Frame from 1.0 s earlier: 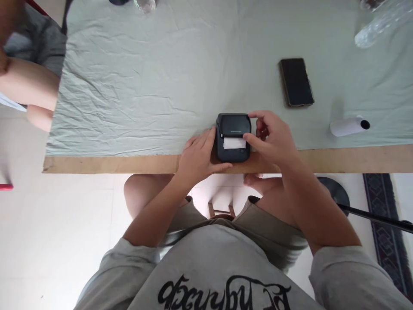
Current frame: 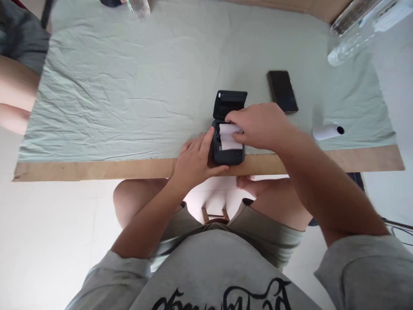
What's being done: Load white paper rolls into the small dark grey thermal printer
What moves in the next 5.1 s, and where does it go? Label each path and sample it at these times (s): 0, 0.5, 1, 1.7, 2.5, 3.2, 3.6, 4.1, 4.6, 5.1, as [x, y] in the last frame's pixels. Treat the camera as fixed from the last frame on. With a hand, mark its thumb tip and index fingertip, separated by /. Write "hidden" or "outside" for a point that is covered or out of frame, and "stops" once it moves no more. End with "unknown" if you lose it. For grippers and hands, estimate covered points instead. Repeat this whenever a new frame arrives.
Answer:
white paper roll with narrow core: [230, 132] [298, 119] [281, 122] stops
white paper roll with wide black core: [328, 132] [328, 132] [328, 132] [318, 133] [324, 136] [232, 129] [226, 136] [231, 142] [231, 143] hidden
left hand: [227, 167]/[212, 128] [226, 167]/[213, 131] [222, 164]/[217, 134] [222, 164]/[217, 134] [222, 165]/[218, 134] [225, 166]/[219, 133] [224, 167]/[219, 133] [225, 165]/[226, 147] [227, 166]/[226, 147] [226, 167]/[222, 136]
right hand: [236, 135]/[231, 130] [282, 113]/[287, 121] [284, 125]/[293, 116] [309, 138]/[315, 126] [309, 140]/[325, 120] [230, 132]/[226, 128] [231, 137]/[230, 140] [248, 116]/[246, 106] [247, 127]/[238, 116] [229, 130]/[226, 120]

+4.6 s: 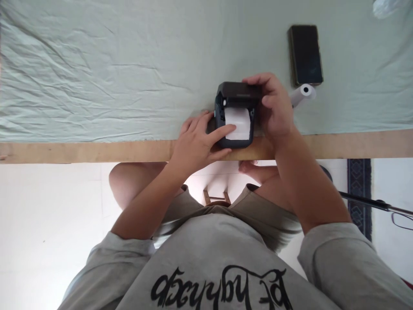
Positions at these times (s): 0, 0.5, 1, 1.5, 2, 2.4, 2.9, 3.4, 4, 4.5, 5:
white paper roll with narrow core: [302, 94] [302, 94] [302, 94] [302, 94] [302, 94] [302, 94] [302, 94] [302, 94] [302, 94] [302, 94] [294, 96]
white paper roll with wide black core: [237, 121] hidden hidden hidden hidden hidden [231, 113] [239, 101] [346, 107] [331, 89] [333, 90]
left hand: [229, 149]/[230, 127] [229, 151]/[225, 114] [227, 150]/[218, 107] [230, 151]/[218, 111] [229, 149]/[214, 109] [227, 136]/[215, 107] [227, 138]/[215, 108] [227, 137]/[215, 107] [225, 136]/[221, 110] stops
right hand: [258, 101]/[248, 86] [235, 106]/[231, 93] [236, 108]/[236, 90] [252, 109]/[244, 92] [241, 124]/[246, 89] [248, 112]/[249, 98] [240, 105]/[235, 107] [243, 113]/[241, 107] [325, 99]/[333, 107] [314, 102]/[341, 75] [280, 103]/[293, 76]

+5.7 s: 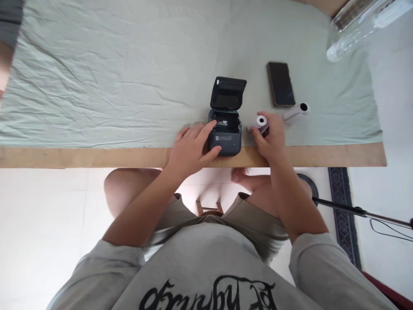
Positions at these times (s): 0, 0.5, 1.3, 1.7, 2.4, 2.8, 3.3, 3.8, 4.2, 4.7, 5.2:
white paper roll with narrow core: [261, 124] [228, 114] [223, 128] [227, 132] [226, 133] hidden hidden hidden hidden hidden hidden
left hand: [217, 146]/[214, 124] [219, 147]/[207, 119] [219, 147]/[217, 123] [219, 147]/[222, 137] [220, 148]/[221, 138] [220, 148]/[220, 137] [219, 149]/[217, 125] [223, 158]/[210, 121] [222, 160]/[208, 125] [220, 160]/[209, 125] [220, 158]/[210, 125]
right hand: [253, 129]/[257, 114] [229, 121]/[222, 111] [228, 134]/[229, 137] [243, 117]/[246, 105] [240, 115]/[241, 101] [237, 121]/[237, 111] [230, 125]/[231, 113] [236, 123]/[231, 111] [240, 121]/[234, 110] [239, 131]/[236, 108] [234, 133]/[236, 108]

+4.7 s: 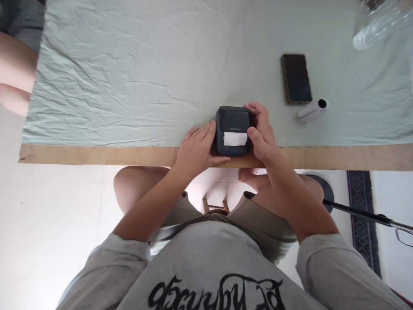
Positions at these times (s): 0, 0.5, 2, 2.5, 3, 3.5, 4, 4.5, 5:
white paper roll with narrow core: hidden hidden [226, 124] [290, 113] [275, 108] stops
white paper roll with wide black core: [313, 109] [313, 109] [313, 109] [313, 109] [313, 109] [312, 108] [261, 123] [232, 118] [227, 126]
right hand: [248, 130]/[245, 105] [242, 132]/[246, 105] [243, 127]/[240, 120] [271, 110]/[283, 115] [270, 117]/[286, 97] [300, 108]/[309, 105] [257, 126]/[257, 108] [238, 121]/[233, 117] [236, 130]/[232, 134]

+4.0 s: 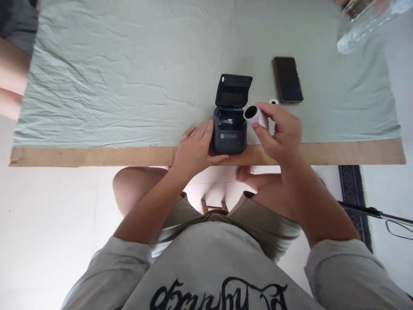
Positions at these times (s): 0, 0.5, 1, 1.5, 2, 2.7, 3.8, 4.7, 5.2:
white paper roll with wide black core: [256, 116] [230, 115] [226, 122] [231, 130] hidden hidden hidden hidden [231, 125]
left hand: [225, 156]/[213, 122] [225, 157]/[212, 122] [225, 157]/[221, 120] [224, 155]/[227, 134] [224, 156]/[226, 136] [225, 156]/[223, 125] [224, 156]/[212, 121] stops
right hand: [253, 124]/[252, 107] [234, 120]/[230, 117] [233, 128]/[229, 133] [241, 103]/[246, 75] [249, 121]/[249, 131] [232, 122]/[250, 133] [246, 143]/[243, 117] [248, 134]/[244, 119] [245, 112]/[246, 105]

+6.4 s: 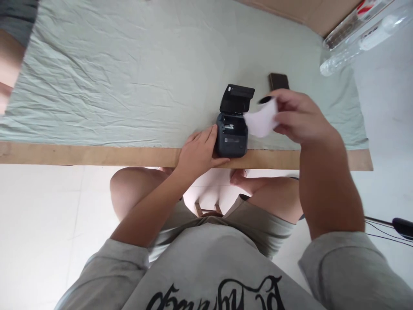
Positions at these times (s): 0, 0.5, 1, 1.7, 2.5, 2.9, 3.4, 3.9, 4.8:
white paper roll with narrow core: [267, 117] [267, 117] [267, 117] [265, 122] [237, 121] [231, 127] [235, 133] hidden hidden
white paper roll with wide black core: [265, 115] [282, 119] [294, 123] stops
left hand: [226, 158]/[217, 126] [225, 157]/[215, 126] [225, 157]/[215, 126] [226, 158]/[215, 126] [226, 158]/[216, 126] [226, 159]/[220, 125] [225, 157]/[228, 138] [225, 157]/[228, 135] [225, 159]/[216, 127]

